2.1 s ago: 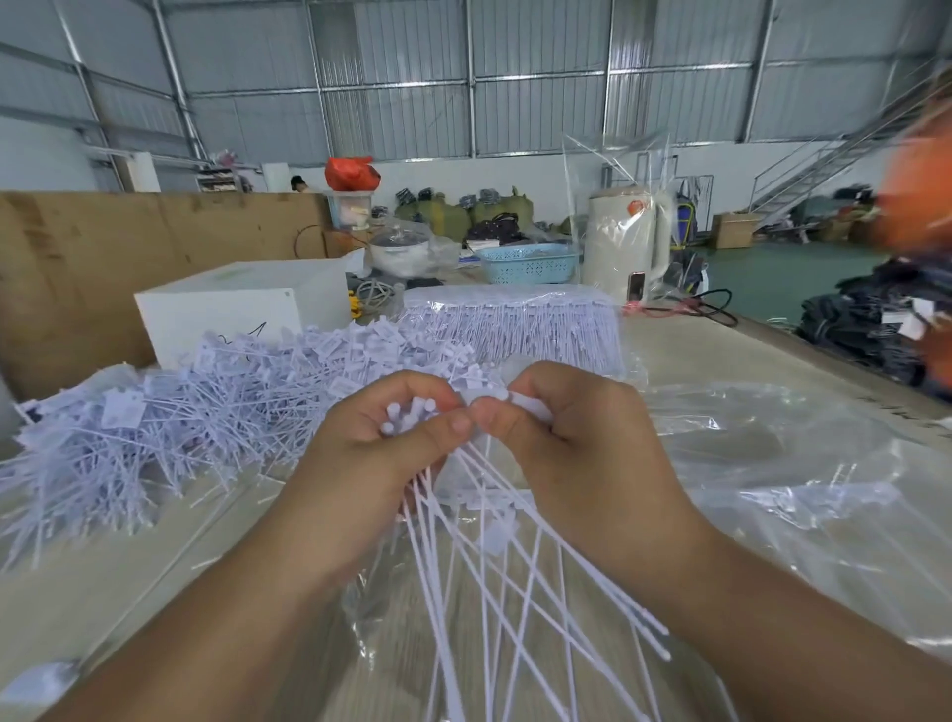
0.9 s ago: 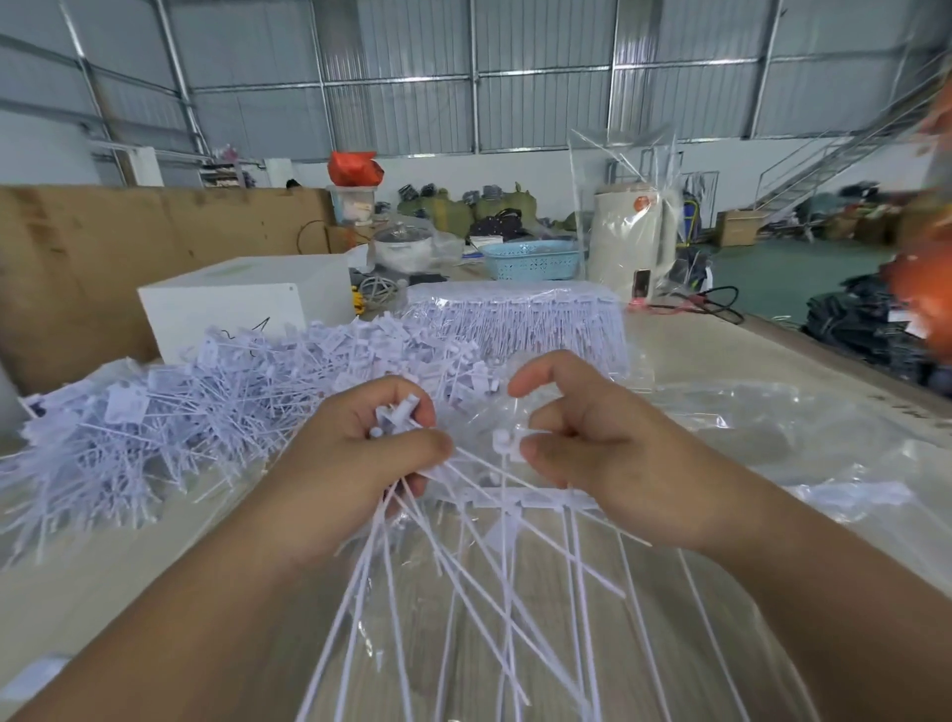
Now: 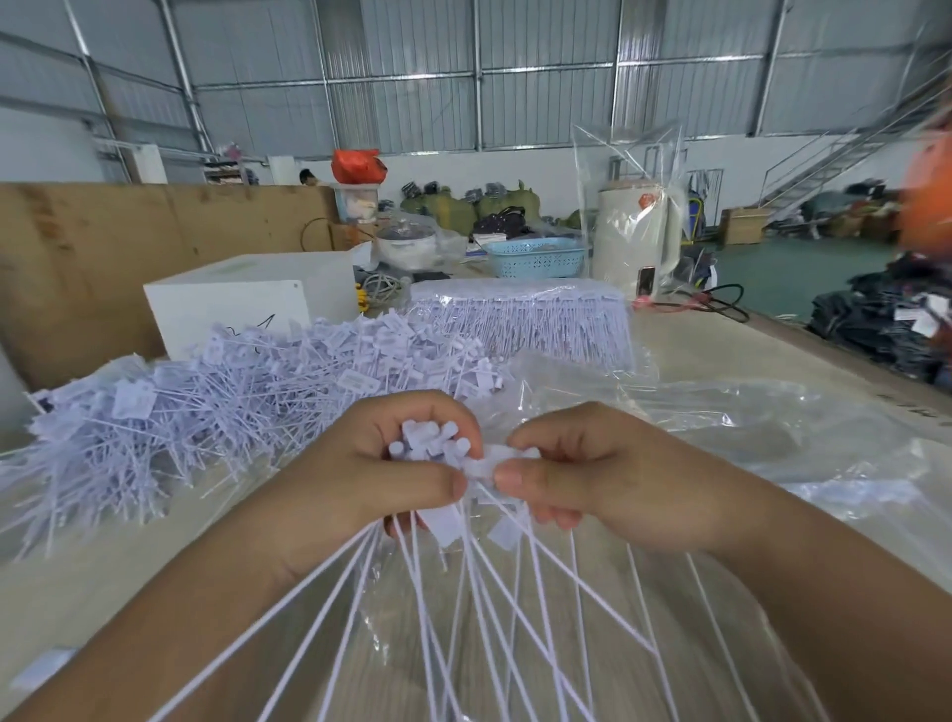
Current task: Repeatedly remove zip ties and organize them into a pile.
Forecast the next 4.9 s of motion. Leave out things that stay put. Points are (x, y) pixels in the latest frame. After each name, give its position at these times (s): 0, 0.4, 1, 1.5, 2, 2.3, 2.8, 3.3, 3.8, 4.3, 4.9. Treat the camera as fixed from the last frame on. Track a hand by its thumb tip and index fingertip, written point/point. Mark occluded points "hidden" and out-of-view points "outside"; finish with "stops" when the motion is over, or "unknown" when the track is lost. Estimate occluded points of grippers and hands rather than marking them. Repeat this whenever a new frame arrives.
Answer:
bunch of white zip ties: (446, 521) (459, 494) (476, 515) (278, 457) (334, 512) (346, 534) (326, 580) (326, 580) hidden hidden hidden
strip of white zip ties: (588, 558) (588, 558) (588, 558) (588, 558) (530, 534) (535, 496) (541, 529) (528, 537) (539, 521) (491, 489) (505, 491)
clear plastic bag: (736, 462) (736, 462) (736, 462) (736, 462) (680, 482) (692, 467) (679, 471) (636, 508) (659, 499) (641, 524) (658, 521)
left hand: (469, 499)/(484, 470) (472, 435)/(483, 418) (540, 486)/(504, 433) (321, 410)/(305, 371) (355, 460)/(337, 370) (363, 431)/(339, 368) (496, 433)/(494, 371) (379, 398)/(392, 406) (528, 494)/(519, 439) (403, 434)/(378, 456) (453, 441)/(424, 456)
right hand: (496, 478)/(518, 495) (486, 410)/(531, 452) (478, 404)/(505, 414) (506, 461)/(511, 486) (495, 489)/(497, 459) (517, 437)/(521, 419) (512, 452)/(506, 459) (518, 507)/(521, 498) (531, 450)/(511, 469) (528, 466)/(602, 488) (540, 426)/(594, 445)

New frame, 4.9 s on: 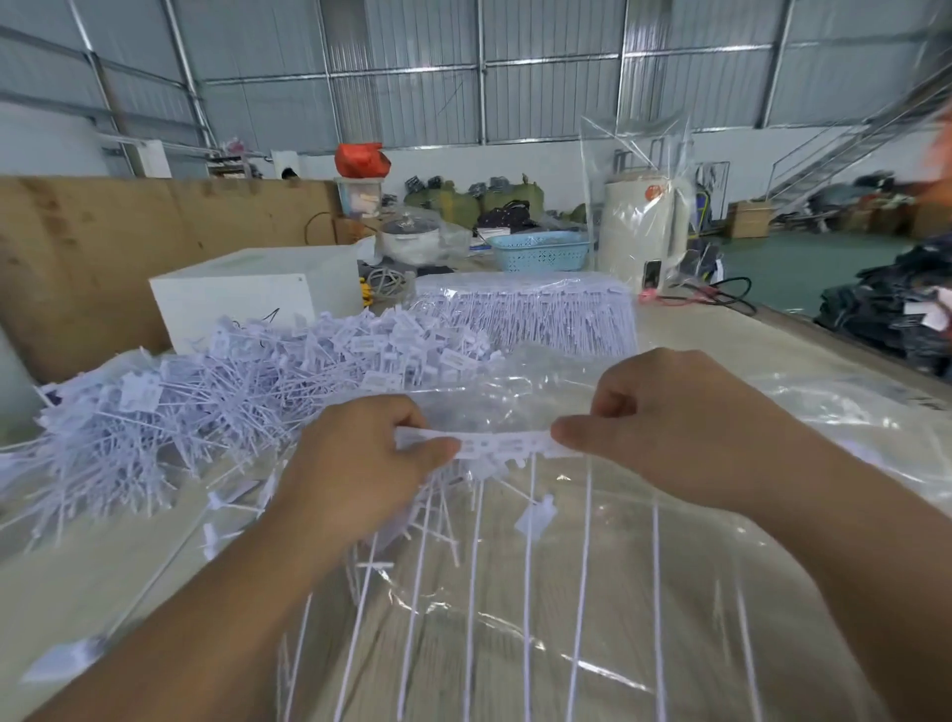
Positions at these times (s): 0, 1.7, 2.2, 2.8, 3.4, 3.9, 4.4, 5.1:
strip of white zip ties: (513, 484) (513, 442) (501, 479) (500, 470) (500, 521) (495, 489) (489, 492) (480, 490)
clear plastic bag: (669, 514) (722, 480) (710, 459) stops
left hand: (460, 434)/(431, 450) (559, 513)/(522, 426) (447, 400)/(469, 394) (484, 387)/(408, 432) (517, 477)/(427, 475) (508, 385)/(433, 441) (524, 399)/(485, 416) (482, 415)/(492, 418)
right hand: (548, 419)/(602, 439) (515, 384)/(547, 425) (519, 431)/(576, 448) (534, 351)/(593, 410) (503, 478)/(546, 495) (496, 399)/(525, 434) (496, 403)/(523, 442) (532, 453)/(535, 463)

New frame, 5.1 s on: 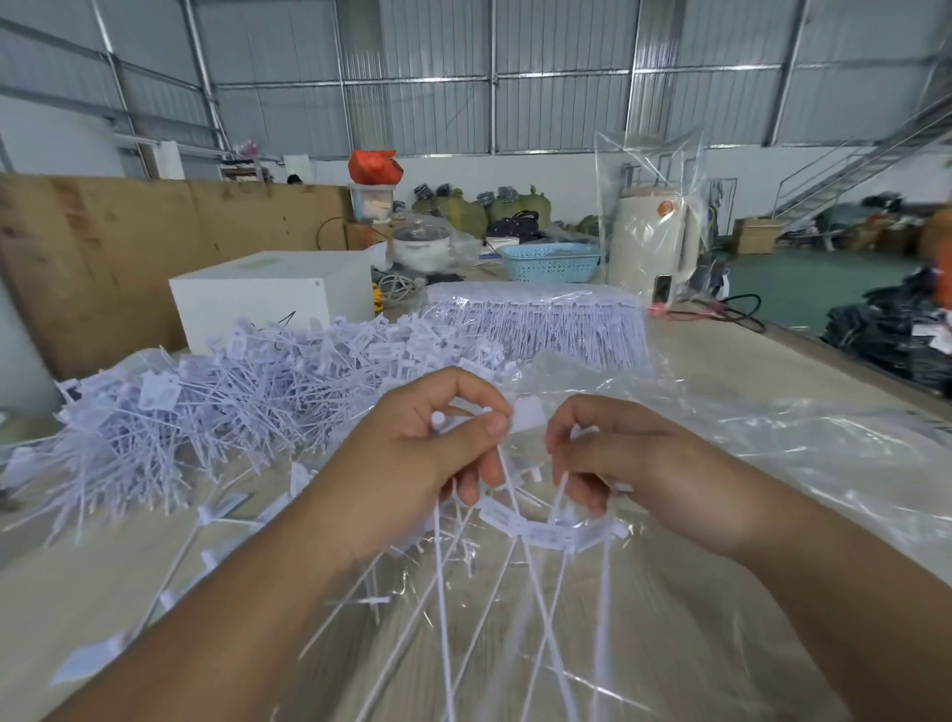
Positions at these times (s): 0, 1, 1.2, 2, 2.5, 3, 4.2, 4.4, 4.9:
strip of white zip ties: (506, 499) (510, 507) (515, 520) (517, 512) (505, 514) (508, 509) (498, 523) (497, 527) (490, 496)
left hand: (508, 425)/(517, 428) (520, 470)/(537, 436) (523, 501)/(564, 447) (519, 499)/(562, 455) (518, 468)/(541, 422) (513, 425)/(542, 427) (517, 487)/(554, 465) (509, 498)/(534, 478) (514, 404)/(510, 419)
right hand: (556, 464)/(557, 474) (502, 460)/(542, 482) (515, 475)/(544, 467) (528, 469)/(549, 498) (524, 465)/(524, 466) (534, 459)/(527, 486) (505, 456)/(491, 419) (529, 478)/(560, 528) (553, 377)/(591, 431)

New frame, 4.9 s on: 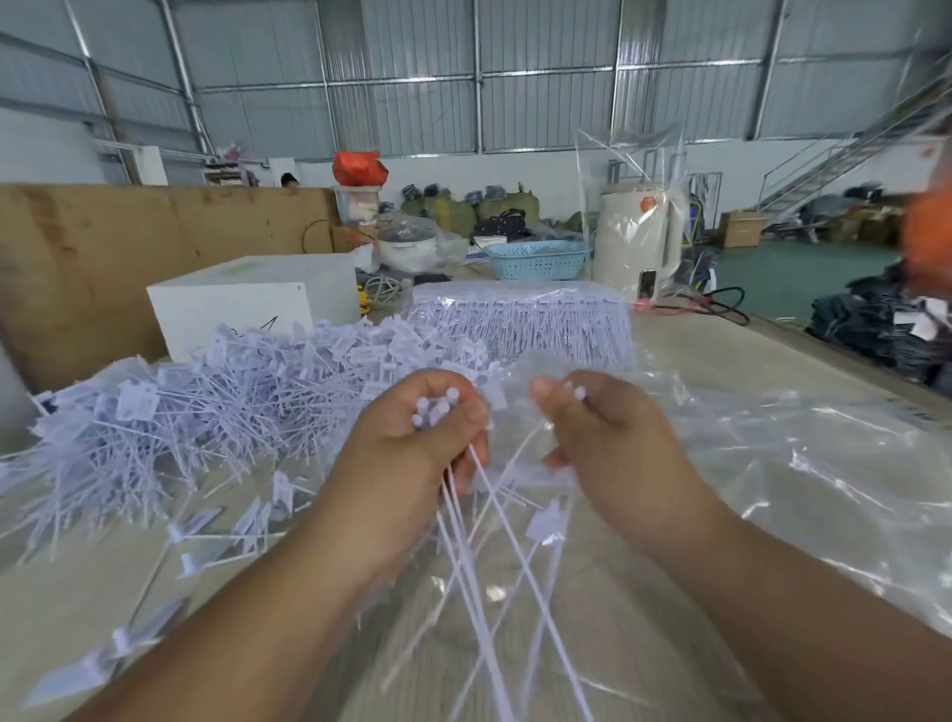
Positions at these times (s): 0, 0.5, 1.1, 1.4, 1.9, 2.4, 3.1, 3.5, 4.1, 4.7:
strip of white zip ties: (469, 499) (464, 527) (477, 515) (480, 503) (475, 495) (447, 492) (442, 520) (432, 510) (442, 506) (460, 522)
left hand: (489, 406)/(486, 420) (500, 496)/(548, 446) (537, 447)/(487, 451) (515, 415)/(478, 432) (496, 403)/(460, 424) (412, 356)/(386, 371) (468, 498)/(544, 425) (483, 490)/(468, 446) (467, 422)/(458, 436) (496, 510)/(546, 437)
right hand: (531, 377)/(569, 430) (490, 459)/(485, 368) (497, 441)/(513, 479) (501, 414)/(504, 456) (496, 446)/(504, 463) (496, 417)/(520, 452) (482, 462)/(459, 474) (482, 438)/(472, 477) (472, 415)/(544, 463) (487, 465)/(476, 404)

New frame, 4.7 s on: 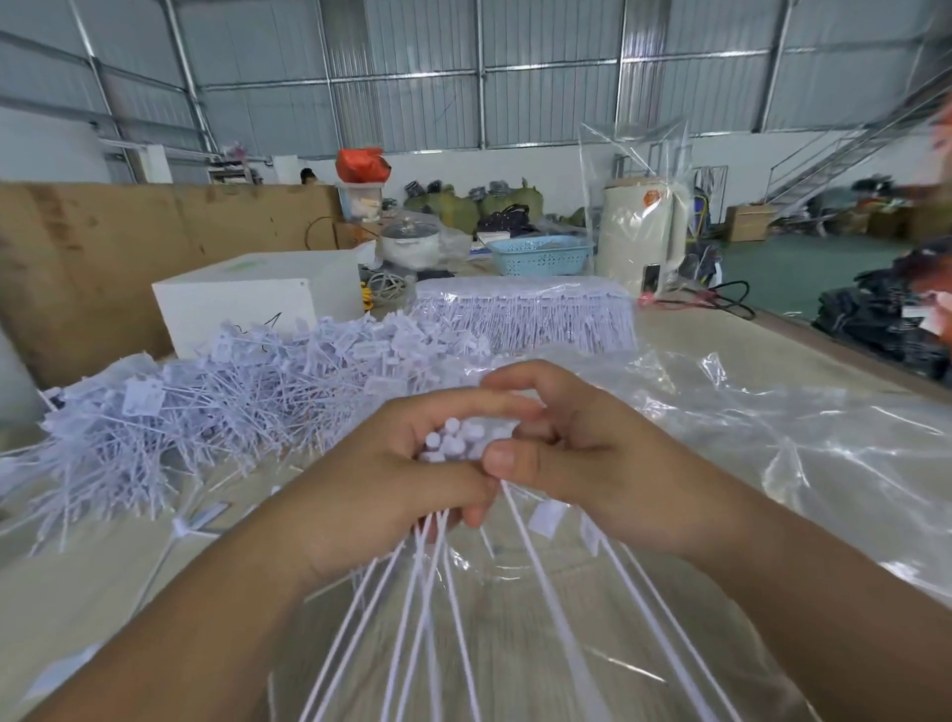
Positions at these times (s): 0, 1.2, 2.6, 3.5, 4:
strip of white zip ties: (461, 514) (461, 511) (460, 504) (482, 493) (490, 496)
left hand: (496, 501)/(546, 429) (501, 477)/(522, 456) (516, 458)/(520, 442) (528, 425)/(517, 407) (507, 418)/(509, 408)
right hand: (487, 457)/(476, 397) (500, 437)/(519, 477) (507, 459)/(573, 478) (494, 433)/(500, 408) (477, 413)/(498, 419)

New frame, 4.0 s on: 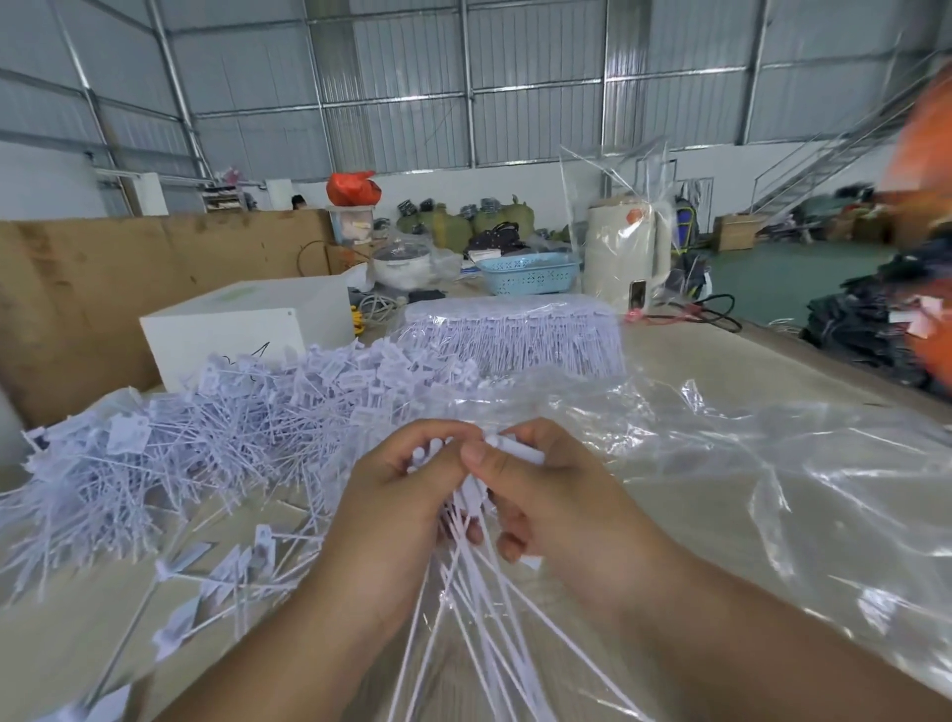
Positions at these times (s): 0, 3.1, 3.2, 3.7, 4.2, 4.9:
strip of white zip ties: (473, 529) (533, 446) (530, 451) (539, 470) stops
clear plastic bag: (699, 484) (648, 472) (648, 476) (641, 467) (589, 478) (589, 478)
few loose white zip ties: hidden (234, 580) (234, 580) (234, 580) (264, 619) (237, 638)
left hand: (486, 451)/(489, 440) (526, 530)/(541, 530) (522, 543)/(541, 546) (494, 547)/(508, 563) (305, 567)/(272, 499) (305, 516)/(305, 502)
right hand: (457, 447)/(479, 450) (564, 497)/(561, 485) (575, 505)/(558, 522) (504, 504)/(478, 529) (324, 547)/(340, 520) (250, 671)/(277, 632)

